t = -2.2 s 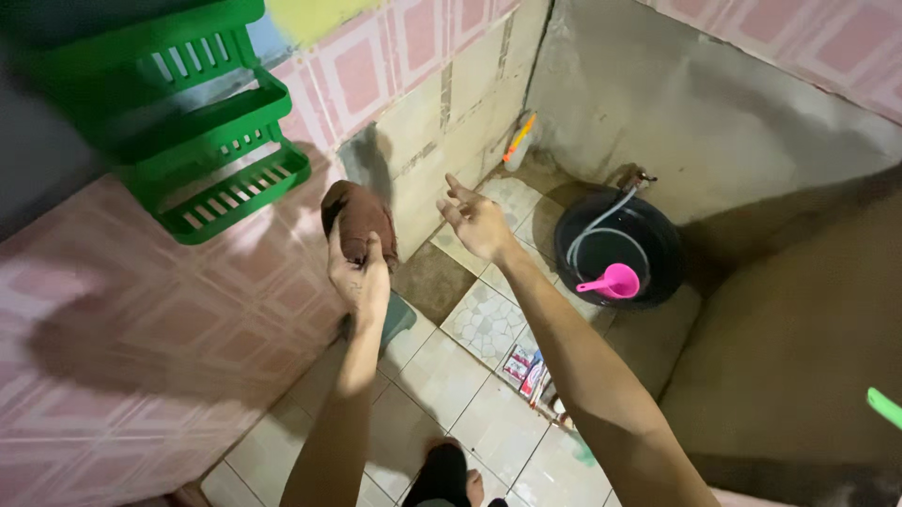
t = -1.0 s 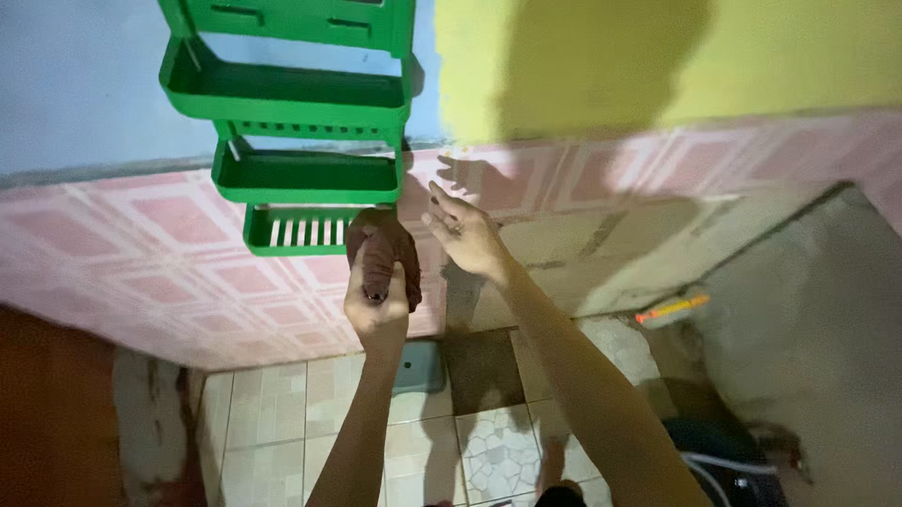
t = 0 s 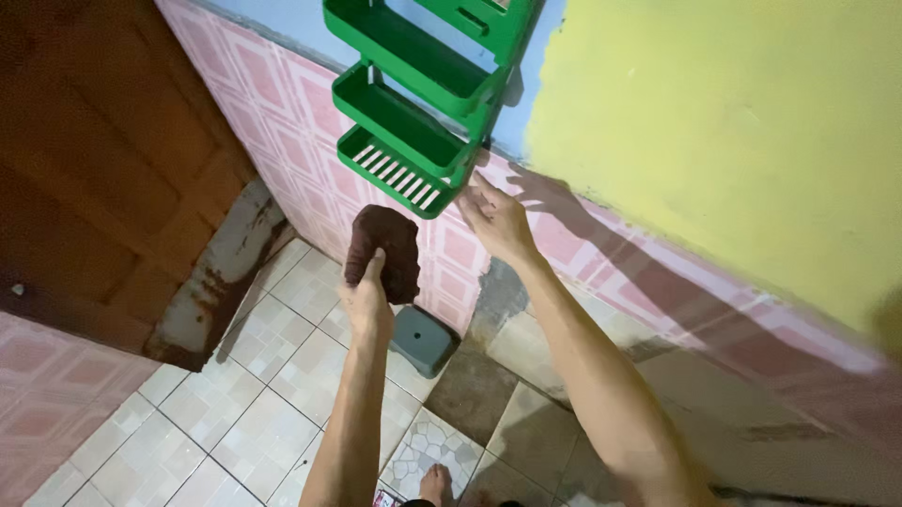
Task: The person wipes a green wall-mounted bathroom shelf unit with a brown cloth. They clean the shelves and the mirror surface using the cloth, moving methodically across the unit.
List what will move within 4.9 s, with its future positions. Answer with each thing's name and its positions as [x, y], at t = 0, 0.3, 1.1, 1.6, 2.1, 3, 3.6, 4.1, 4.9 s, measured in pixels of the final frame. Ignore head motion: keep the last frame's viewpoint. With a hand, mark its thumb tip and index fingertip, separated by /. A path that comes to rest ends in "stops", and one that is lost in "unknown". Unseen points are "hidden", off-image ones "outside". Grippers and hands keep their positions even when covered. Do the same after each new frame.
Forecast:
brown cloth: [383, 249] [389, 239] [425, 260] [417, 243] [412, 209] [454, 152] [466, 158] [415, 205] [447, 197]
left hand: [382, 254]/[377, 242] [390, 244]/[380, 231] [438, 266]/[413, 255] [438, 257]/[411, 239] [442, 245]/[417, 208] [481, 201]/[485, 156] [486, 213]/[490, 165] [448, 228]/[413, 200] [468, 211]/[441, 188]
right hand: [464, 206]/[475, 175] [473, 190]/[482, 156] [475, 178]/[462, 140] [497, 183]/[478, 144] [500, 193]/[486, 144] [504, 197]/[482, 149] [505, 192]/[486, 156] [510, 191]/[487, 142] [508, 187]/[484, 138]

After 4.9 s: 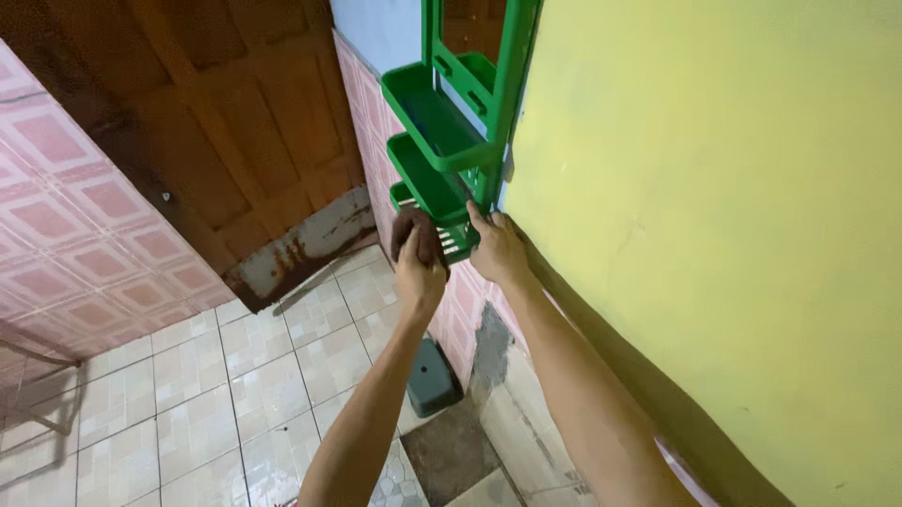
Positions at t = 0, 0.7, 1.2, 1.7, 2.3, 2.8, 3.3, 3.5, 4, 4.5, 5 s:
brown cloth: [416, 234] [407, 219] [417, 230] [421, 230] [402, 206] [397, 188] [400, 193] [385, 171] [399, 198] [374, 159] [395, 187]
left hand: [428, 251]/[415, 225] [433, 240]/[412, 209] [437, 248]/[411, 213] [442, 250]/[417, 215] [429, 226]/[408, 193] [423, 204]/[400, 174] [422, 218]/[403, 183] [415, 183]/[388, 153] [420, 218]/[400, 182] [399, 178]/[378, 144] [417, 210]/[401, 173]
right hand: [478, 248]/[470, 200] [480, 246]/[470, 201] [477, 246]/[468, 200] [477, 247]/[469, 197] [464, 231]/[466, 201] [451, 233]/[450, 207] stops

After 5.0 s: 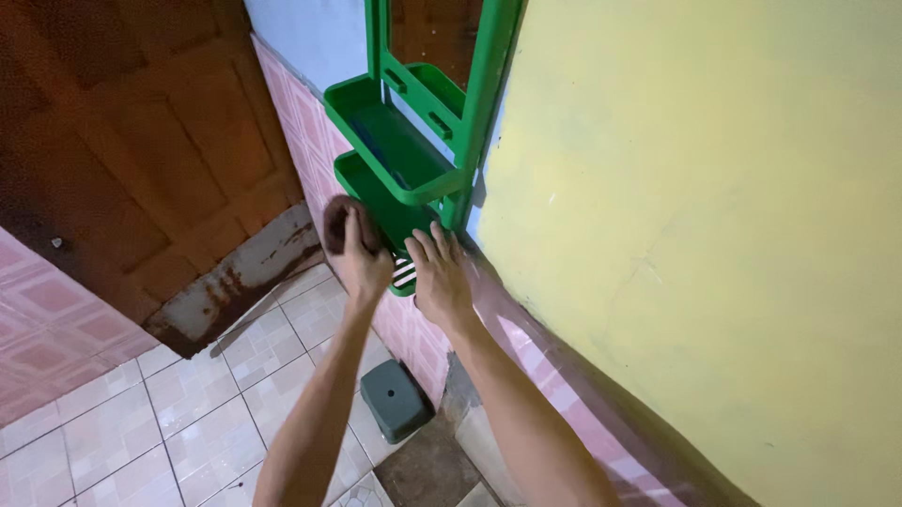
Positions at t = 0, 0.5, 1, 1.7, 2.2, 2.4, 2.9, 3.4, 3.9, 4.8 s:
brown cloth: [347, 223] [328, 199] [351, 231] [345, 224] [337, 211] [316, 185] [349, 233] [336, 225] [396, 321] [336, 270]
left hand: [375, 245]/[352, 207] [362, 223]/[335, 182] [382, 253]/[361, 216] [374, 258]/[358, 210] [375, 234]/[347, 191] [359, 198]/[324, 161] [385, 267]/[363, 219] [375, 247]/[350, 202] [380, 348]/[378, 306] [354, 292]/[331, 268]
right hand: [425, 272]/[412, 238] [430, 274]/[410, 234] [424, 272]/[412, 238] [423, 274]/[411, 239] [427, 274]/[413, 239] [428, 274]/[413, 237] [421, 272]/[409, 237] [424, 276]/[408, 238] [429, 286]/[411, 236] [399, 309]/[400, 275]

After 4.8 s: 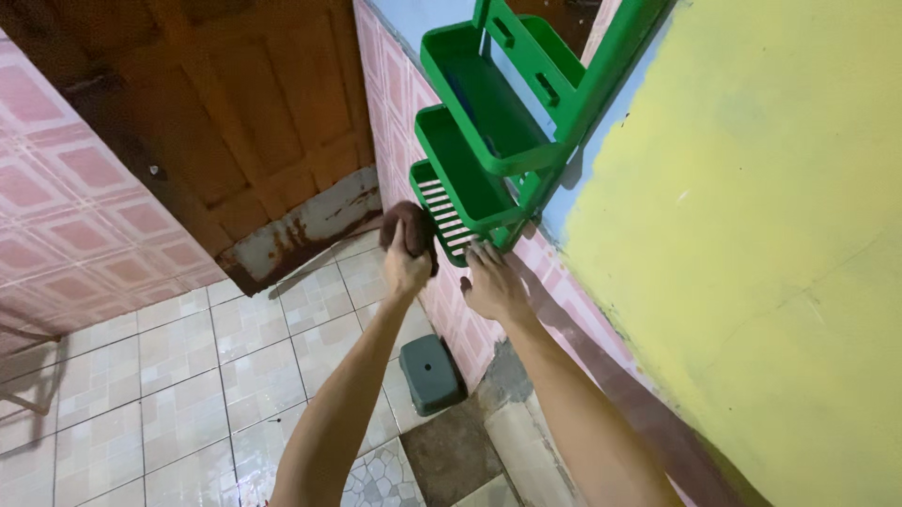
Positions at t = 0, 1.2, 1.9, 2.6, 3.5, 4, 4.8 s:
brown cloth: [406, 230] [399, 204] [425, 257] [416, 246] [433, 268] [393, 186] [392, 179]
left hand: [421, 256]/[401, 226] [431, 224]/[406, 187] [445, 287]/[427, 246] [438, 268]/[422, 227] [446, 288]/[438, 248] [419, 198]/[397, 166] [427, 199]/[401, 165]

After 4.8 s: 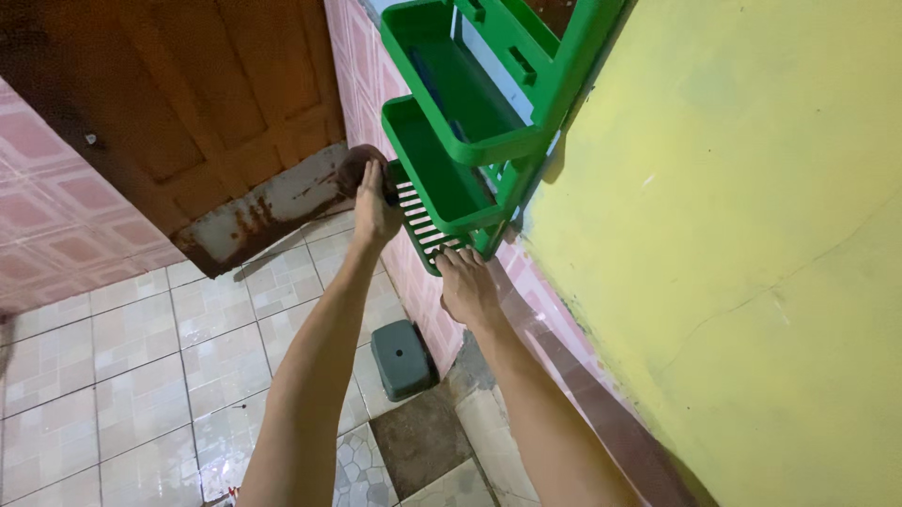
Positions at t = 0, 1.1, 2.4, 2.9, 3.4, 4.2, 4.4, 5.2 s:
brown cloth: [364, 172] [380, 214] [377, 326] [423, 292] [547, 273] [560, 156] [531, 148] [540, 147]
left hand: [401, 194]/[373, 158] [406, 242]/[390, 196] [364, 328]/[358, 302] [412, 307]/[388, 264] [517, 272]/[495, 240] [420, 164]/[460, 102] [418, 177]/[458, 104] [409, 184]/[451, 103]
right hand: [450, 284]/[441, 259] [453, 280]/[444, 259] [463, 288]/[447, 253] [485, 256]/[487, 230] [585, 282]/[543, 244] [536, 181]/[608, 142] [501, 176]/[564, 135] [514, 164]/[573, 134]

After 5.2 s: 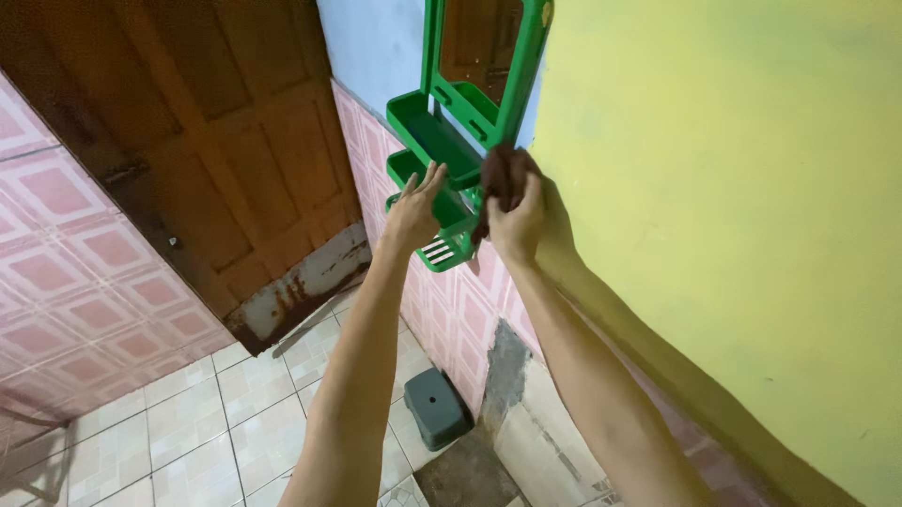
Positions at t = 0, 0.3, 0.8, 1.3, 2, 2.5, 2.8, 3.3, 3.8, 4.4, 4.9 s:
brown cloth: [505, 180] [465, 200] [476, 198] [469, 200] [495, 188] [464, 177] [465, 167] [456, 183] [481, 201] [479, 217] [465, 227]
right hand: [490, 194]/[523, 169] [462, 217]/[488, 187] [471, 214]/[497, 186] [463, 218]/[489, 191] [484, 207]/[513, 180] [473, 204]/[481, 162] [470, 190]/[472, 150] [466, 208]/[471, 166] [477, 210]/[502, 183] [478, 210]/[494, 200] [475, 214]/[478, 207]

